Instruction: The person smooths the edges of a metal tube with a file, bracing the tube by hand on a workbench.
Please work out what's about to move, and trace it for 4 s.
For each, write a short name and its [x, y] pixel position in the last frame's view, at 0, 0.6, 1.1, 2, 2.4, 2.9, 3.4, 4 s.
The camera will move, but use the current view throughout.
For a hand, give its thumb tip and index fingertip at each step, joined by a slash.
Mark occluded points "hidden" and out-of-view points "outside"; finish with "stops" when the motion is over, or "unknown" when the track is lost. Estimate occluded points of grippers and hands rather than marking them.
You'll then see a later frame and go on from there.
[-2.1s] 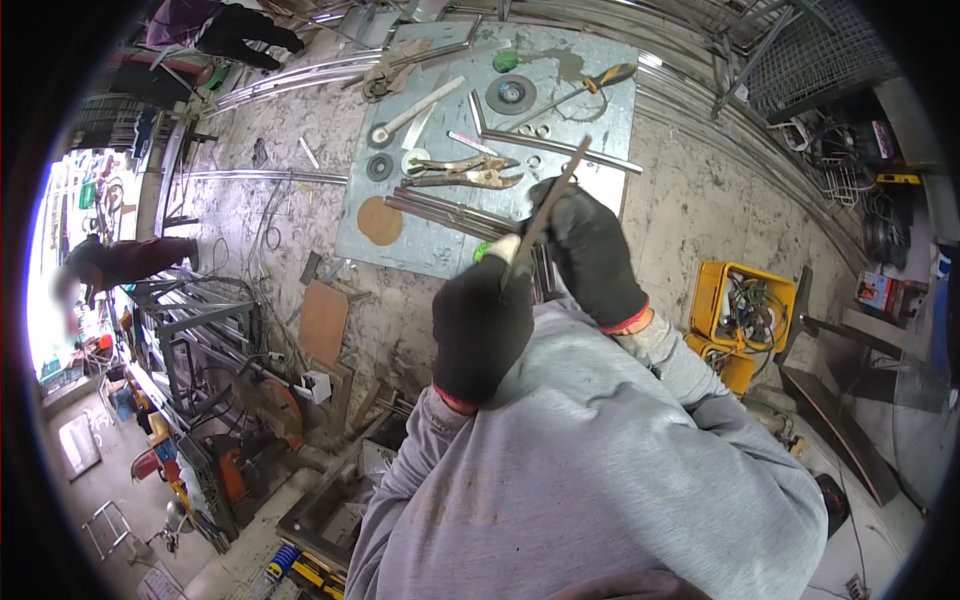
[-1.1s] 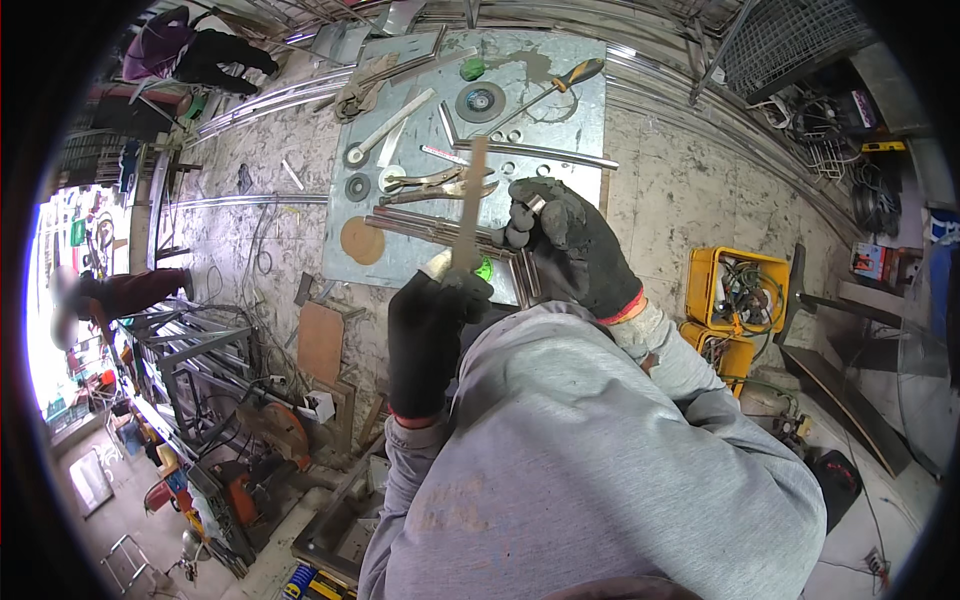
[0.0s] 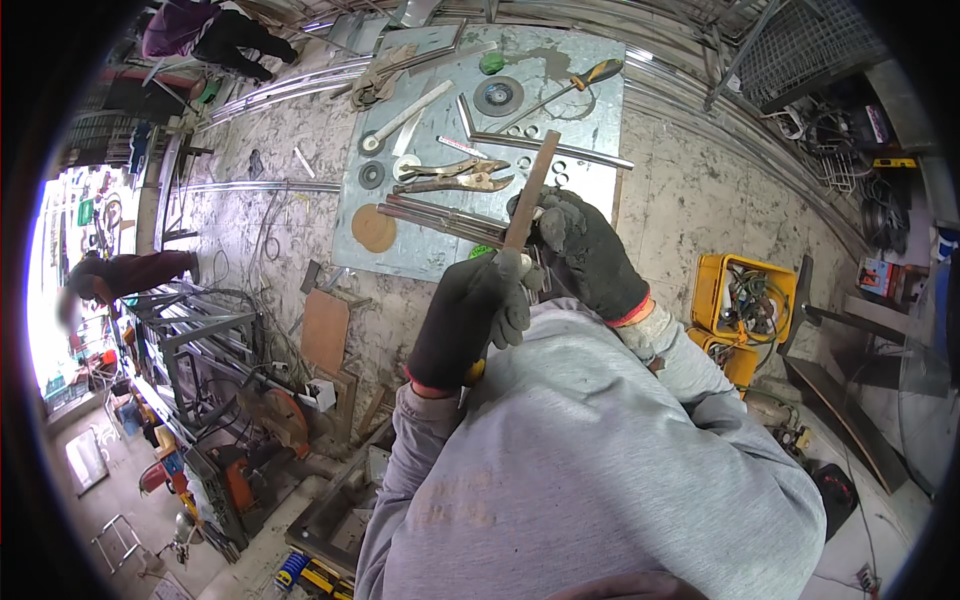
flat metal hand file: [523, 214] [531, 227] [528, 229] [522, 221] [538, 227] [535, 231] [534, 233] [499, 216]
left hand: [503, 254]/[530, 290] [522, 275]/[511, 292] [523, 272]/[508, 290] [493, 261]/[509, 298] [511, 283]/[515, 286] [510, 275]/[515, 290] [511, 282]/[513, 292] [492, 289]/[497, 297]
right hand: [544, 220]/[522, 205] [553, 218]/[526, 204] [551, 213]/[530, 200] [610, 183]/[561, 166] [585, 194]/[553, 171] [554, 211]/[538, 194] [566, 203]/[540, 195] [603, 192]/[554, 176]

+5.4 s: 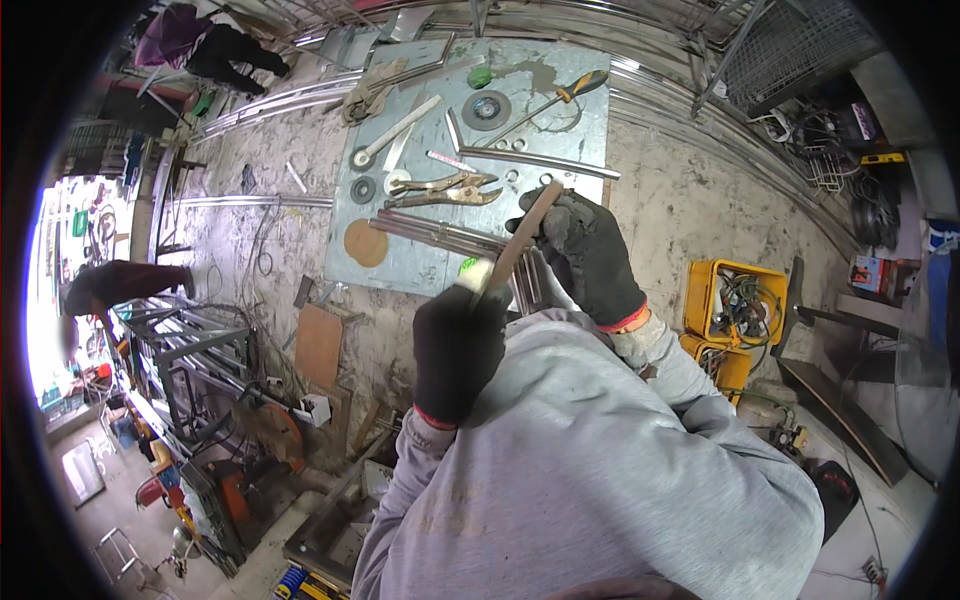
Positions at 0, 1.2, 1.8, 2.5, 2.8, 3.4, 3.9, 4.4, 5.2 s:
flat metal hand file: [514, 249] [452, 196] [490, 181] [516, 241] [515, 241] [510, 246] [513, 252] [516, 251] [512, 237]
short metal tube piece: hidden [543, 207] hidden hidden hidden [550, 205] hidden hidden [533, 224]
left hand: [500, 302]/[491, 301] [472, 251]/[476, 257] [514, 240]/[506, 238] [499, 305]/[504, 305] [500, 302]/[502, 297] [496, 293]/[506, 295] [496, 303]/[502, 308] [501, 301]/[504, 322] [501, 304]/[504, 300]
right hand: [553, 214]/[527, 209] [570, 199]/[519, 206] [550, 218]/[517, 219] [556, 223]/[522, 206] [532, 233]/[514, 219] [560, 220]/[533, 198] [561, 218]/[531, 201] [543, 230]/[517, 217] [546, 231]/[517, 218]

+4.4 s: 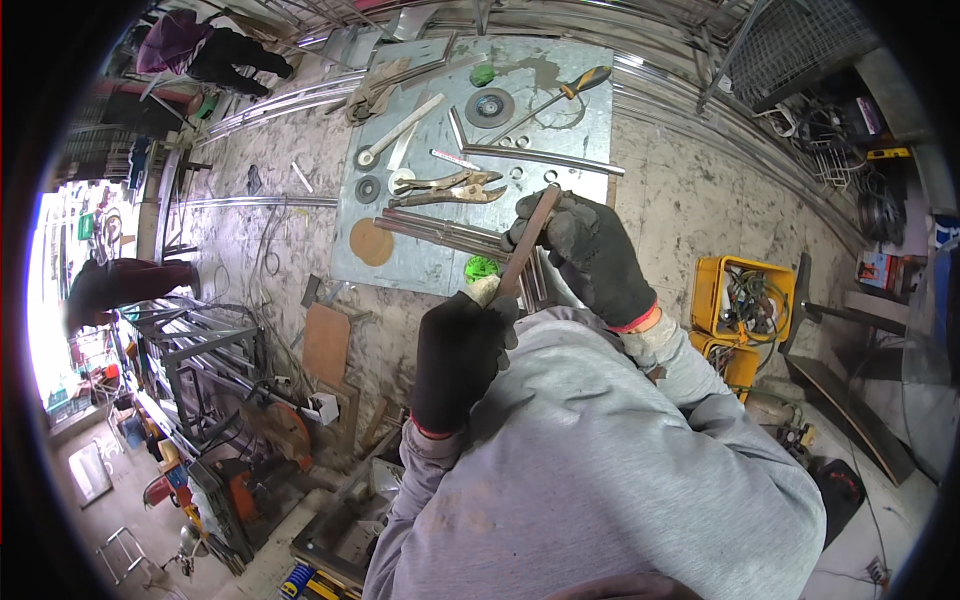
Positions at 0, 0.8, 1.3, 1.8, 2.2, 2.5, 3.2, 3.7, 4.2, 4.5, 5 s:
flat metal hand file: [522, 250] [518, 237] [522, 239] [517, 245] [515, 248] [495, 249] [489, 164] [474, 205] [474, 222] [470, 229] [477, 193]
short metal tube piece: hidden [539, 223] hidden hidden hidden [563, 192] [562, 203] [561, 210] [544, 222] [541, 228] [541, 239]
left hand: [507, 300]/[510, 321] [507, 304]/[510, 300] [508, 301]/[515, 301] [499, 315]/[507, 296] [496, 312]/[499, 304] [481, 301]/[490, 290] [519, 213]/[504, 218] [489, 271]/[488, 274] [487, 281]/[488, 288] [481, 279]/[482, 290] [492, 248]/[494, 252]
right hand: [549, 229]/[523, 216] [551, 230]/[523, 217] [535, 236]/[519, 225] [543, 222]/[520, 215] [539, 229]/[521, 218] [576, 201]/[535, 191] [546, 231]/[519, 219] [567, 224]/[530, 189] [536, 239]/[531, 200] [534, 246]/[530, 205] [540, 253]/[520, 229]

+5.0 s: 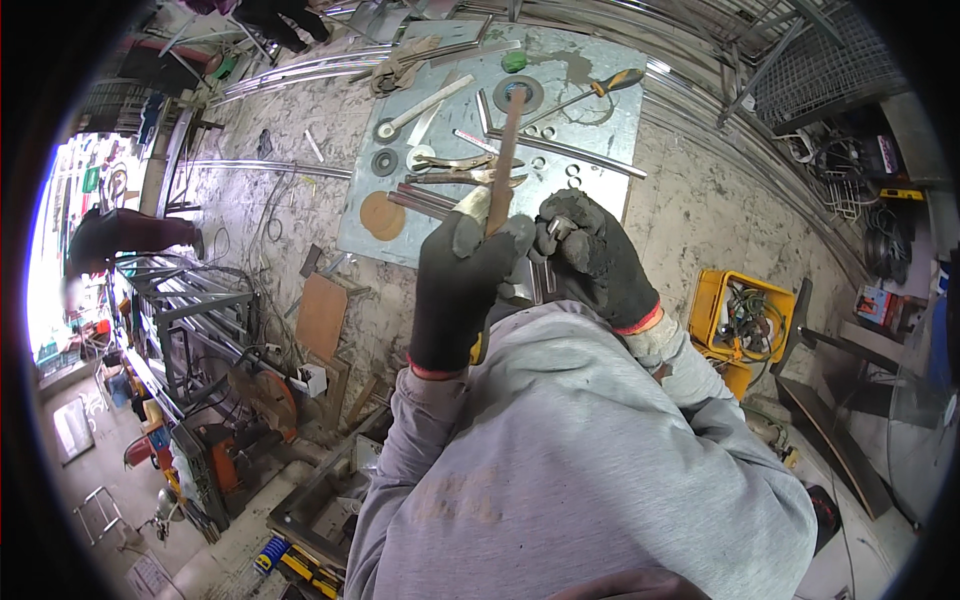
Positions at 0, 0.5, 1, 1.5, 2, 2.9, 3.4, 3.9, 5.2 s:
flat metal hand file: [502, 177] [513, 174] [519, 203] [544, 244] [477, 207] [524, 227] [526, 227] stops
short metal tube piece: [561, 229] [562, 217] [564, 205] [555, 209] [547, 213] [542, 224] [546, 218] hidden [556, 206]
left hand: [512, 233]/[512, 238] [546, 235]/[526, 235] [514, 271]/[510, 261] [516, 297]/[527, 292] [487, 252]/[495, 249] [506, 273]/[508, 259] [506, 284]/[511, 256] [522, 280]/[521, 285] [522, 285]/[530, 276]
right hand: [560, 243]/[540, 218] [559, 237]/[539, 220] [577, 217]/[546, 198] [569, 235]/[545, 201] [539, 237]/[534, 189] [551, 226]/[538, 201] [562, 219]/[538, 211] [561, 222]/[545, 200] [549, 235]/[520, 204]

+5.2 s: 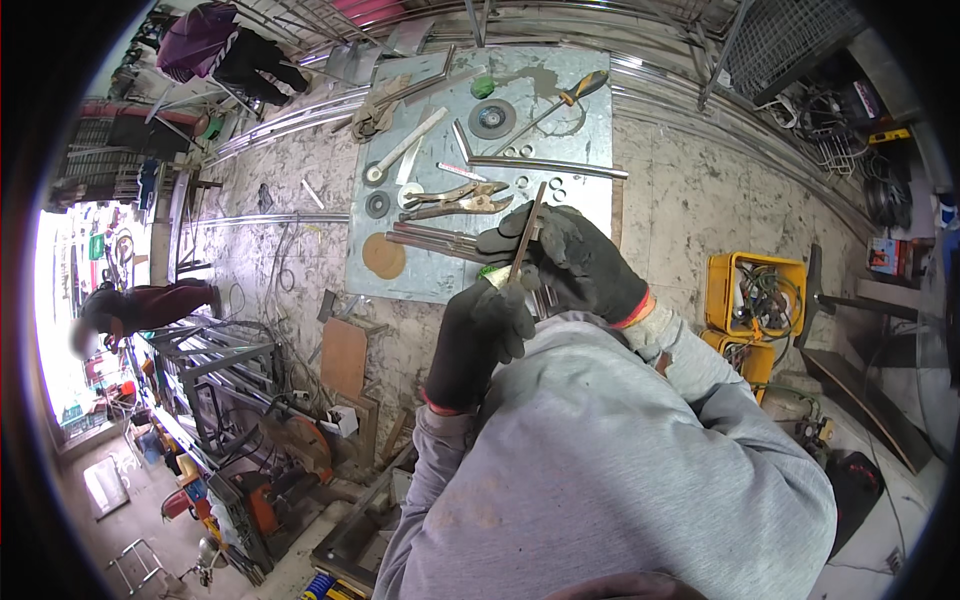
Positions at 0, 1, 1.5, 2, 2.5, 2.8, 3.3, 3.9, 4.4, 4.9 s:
flat metal hand file: [522, 247] [523, 238] [522, 237] [523, 236] [522, 226] [527, 231] [475, 232] [533, 232] [526, 238] [505, 231]
short metal tube piece: [537, 223] hidden hidden hidden hidden hidden [553, 209] [546, 216] [538, 232] [531, 233]
left hand: [519, 304]/[527, 294] [517, 299]/[517, 301] [518, 289]/[510, 302] [521, 284]/[513, 290] [521, 280]/[514, 284] [525, 284]/[519, 286] [476, 284]/[501, 303] [525, 283]/[536, 286] [518, 313]/[516, 310] [518, 319]/[521, 285]
right hand: [533, 253]/[503, 228] [541, 212]/[509, 211] [548, 209]/[507, 216] [550, 209]/[511, 214] [544, 213]/[503, 211] [537, 208]/[505, 209] [589, 206]/[526, 204] [539, 252]/[511, 217] [536, 238]/[513, 230] [544, 238]/[511, 232]

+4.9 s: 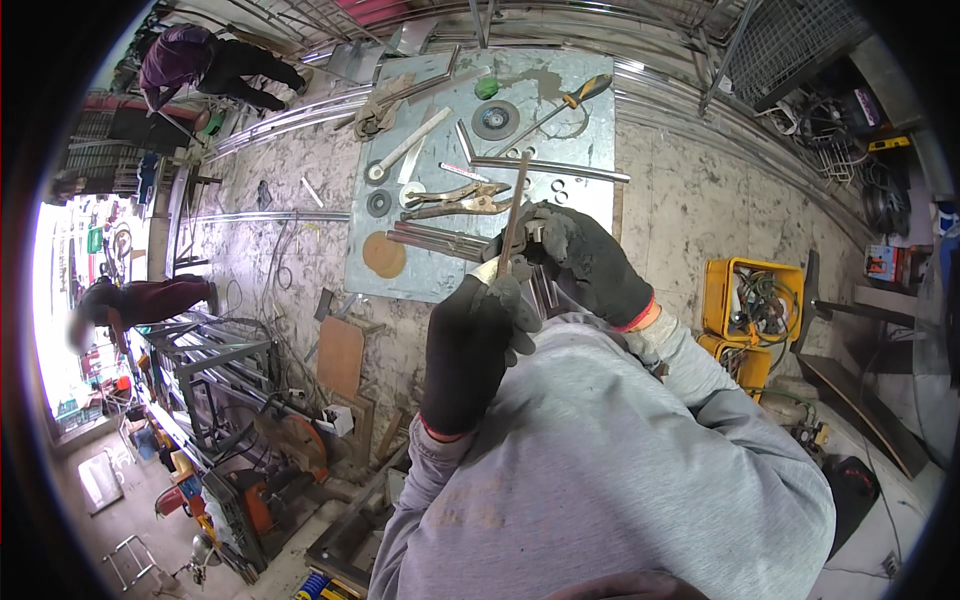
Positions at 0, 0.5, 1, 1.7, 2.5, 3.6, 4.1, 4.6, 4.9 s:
short metal tube piece: [535, 234] hidden hidden hidden hidden hidden [539, 208] hidden hidden
left hand: [521, 319]/[524, 286] [512, 303]/[519, 284] [515, 301]/[518, 297] [507, 309]/[512, 292] [522, 286]/[513, 280] [531, 276]/[514, 286] [517, 280]/[509, 283] [529, 271]/[512, 281] [527, 269]/[514, 267]
right hand: [548, 239]/[515, 232] [546, 226]/[517, 214] [550, 231]/[515, 215] [560, 217]/[524, 212] [551, 217]/[510, 213] [547, 217]/[523, 204] [555, 208]/[516, 205] [546, 219]/[526, 210] [547, 219]/[527, 213]

